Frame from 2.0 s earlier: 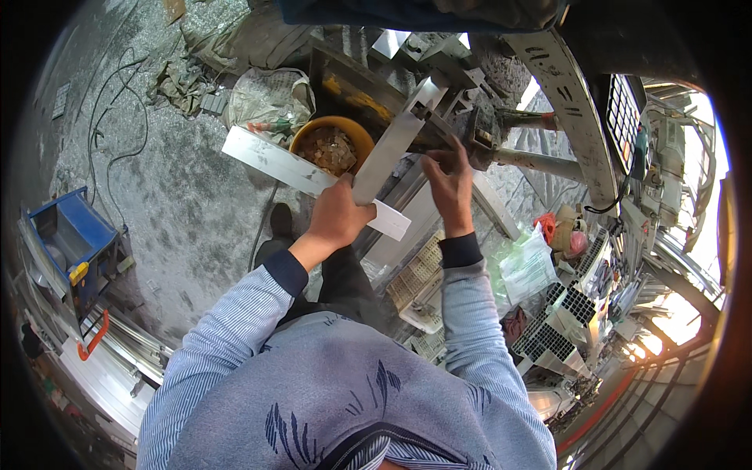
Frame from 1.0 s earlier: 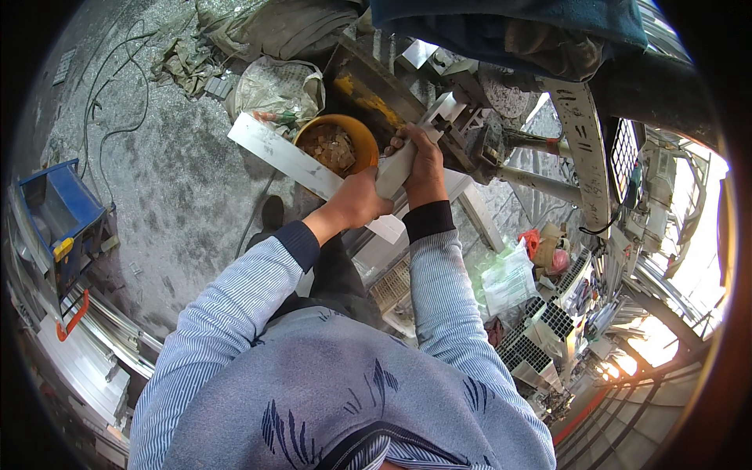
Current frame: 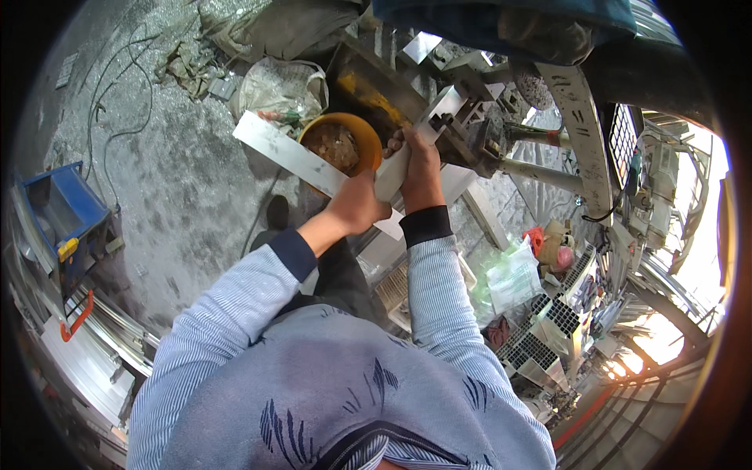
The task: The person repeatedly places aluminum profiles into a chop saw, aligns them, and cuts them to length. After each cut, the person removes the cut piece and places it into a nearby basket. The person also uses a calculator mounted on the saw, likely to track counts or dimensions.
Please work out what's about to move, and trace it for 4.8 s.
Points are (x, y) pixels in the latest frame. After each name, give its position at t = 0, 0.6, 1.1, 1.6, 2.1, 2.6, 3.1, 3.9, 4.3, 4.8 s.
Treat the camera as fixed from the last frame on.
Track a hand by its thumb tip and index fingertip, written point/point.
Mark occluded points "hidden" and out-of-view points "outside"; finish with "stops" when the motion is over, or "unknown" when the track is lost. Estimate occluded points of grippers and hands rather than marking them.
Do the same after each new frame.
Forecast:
short aluminum tube with square holes: (417, 139) (418, 141) (420, 139) (357, 184) (302, 187) (366, 183) (374, 175) (384, 163) (386, 161) (380, 157)
left hand: (387, 206)/(375, 187) (386, 206)/(376, 185) (392, 207)/(381, 185) (313, 289)/(301, 269) (253, 163)/(277, 144) (293, 248)/(281, 234) (326, 258)/(315, 239) (327, 258)/(316, 244) (326, 259)/(314, 246) (323, 248)/(313, 232)
right hand: (406, 130)/(401, 135) (408, 130)/(403, 134) (414, 126)/(409, 131) (307, 225)/(311, 223) (336, 240)/(331, 202) (390, 185)/(418, 172) (401, 152)/(410, 132) (404, 141)/(406, 127) (408, 141)/(411, 129) (407, 145)/(417, 137)

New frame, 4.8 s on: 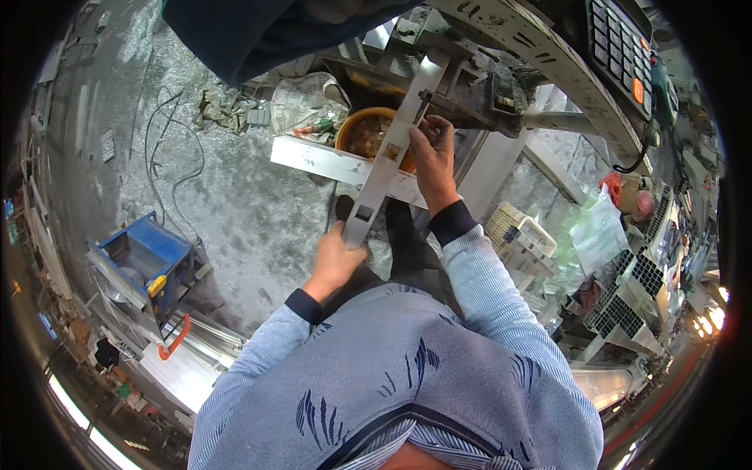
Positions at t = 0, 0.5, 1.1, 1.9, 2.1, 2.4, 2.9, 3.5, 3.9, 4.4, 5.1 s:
short aluminum tube with square holes: (394, 148) (413, 119) (410, 125) (406, 127) (409, 123) (410, 124) (415, 121) (406, 124) (403, 126) (405, 125) (363, 212)
left hand: (362, 245)/(352, 232) (397, 194)/(384, 181) (398, 190)/(389, 178) (403, 187)/(390, 169) (405, 189)/(391, 170) (401, 192)/(391, 168) (402, 185)/(400, 170) (407, 185)/(401, 170) (412, 182)/(404, 168) (414, 179)/(404, 162) (345, 273)/(336, 258)
right hand: (415, 129)/(425, 117) (467, 153)/(472, 141) (502, 126)/(510, 100) (457, 134)/(475, 106) (417, 128)/(431, 111) (398, 106)/(398, 110) (398, 103)/(399, 109) (403, 101)/(404, 103) (407, 95)/(407, 103) (409, 99)/(409, 107) (347, 218)/(357, 210)

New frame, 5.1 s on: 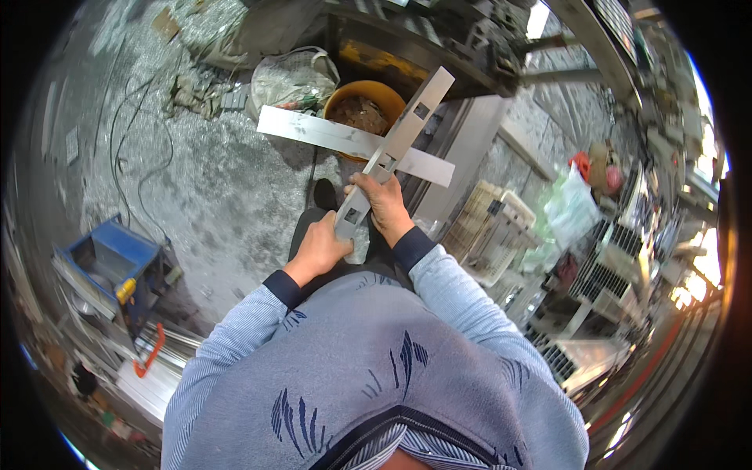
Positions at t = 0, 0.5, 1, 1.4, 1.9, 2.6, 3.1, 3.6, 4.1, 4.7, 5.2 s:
short aluminum tube with square holes: (394, 148) (484, 204) (508, 249) (521, 239) (519, 233) stops
left hand: (349, 241)/(337, 226) (380, 234)/(375, 210) (302, 229)/(294, 216) (290, 251)/(289, 245) (290, 249)/(290, 247) (298, 238)/(290, 239) (317, 196)/(309, 193) (276, 139)/(271, 136) (263, 160)/(264, 162) outside unknown
right hand: (354, 176)/(361, 170) (414, 205)/(415, 196) (487, 237)/(480, 238) (505, 230)/(499, 233) (503, 224)/(497, 229) (491, 232)/(500, 241) (425, 237)/(431, 237) (385, 284)/(390, 281) (419, 261)/(424, 255) (437, 261)/(441, 255) (423, 281)/(429, 275)

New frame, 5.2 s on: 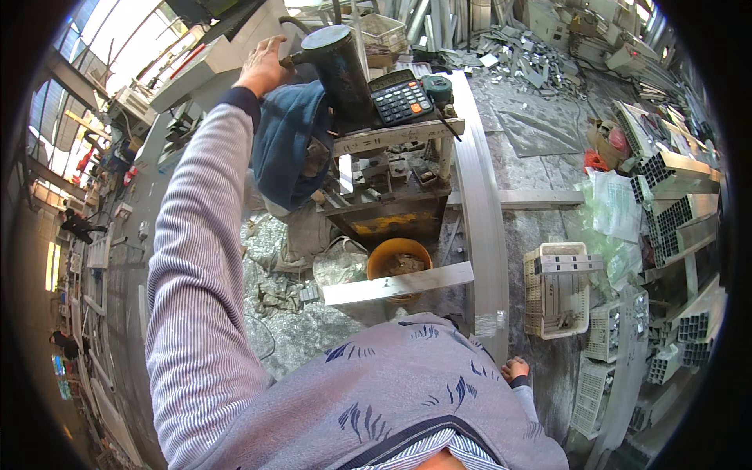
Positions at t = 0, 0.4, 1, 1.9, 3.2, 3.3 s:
left hand: (291, 70)/(283, 36) (305, 68)/(296, 64) (301, 71)/(295, 71) (295, 68)/(291, 68) (304, 79)/(292, 78) (305, 79)/(291, 79)
right hand: (508, 362)/(514, 356) (512, 354)/(517, 348) (450, 109)/(446, 100) (434, 92)/(427, 80) (478, 259)/(473, 245) (475, 259)/(470, 245)

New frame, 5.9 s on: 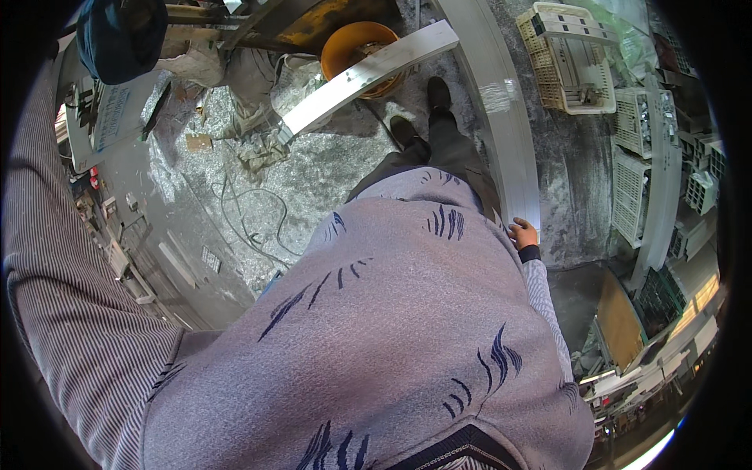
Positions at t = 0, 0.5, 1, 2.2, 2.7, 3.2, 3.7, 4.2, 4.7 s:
right hand: (510, 225)/(512, 217) (512, 191)/(514, 184) (515, 171)/(515, 163) unknown

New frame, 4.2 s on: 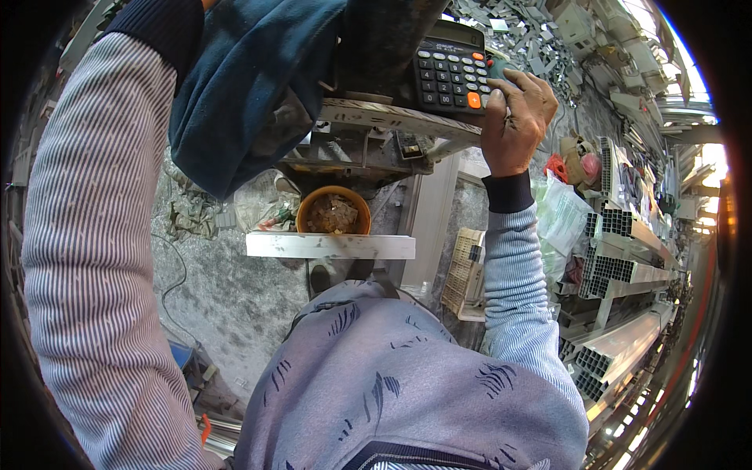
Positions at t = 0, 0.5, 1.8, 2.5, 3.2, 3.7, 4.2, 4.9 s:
right hand: (496, 94)/(493, 82) (472, 88)/(469, 78) (442, 92)/(439, 79) (471, 120)/(469, 104) (488, 109)/(485, 93) (481, 106)/(481, 91) (444, 111)/(444, 92) (450, 107)/(454, 90)

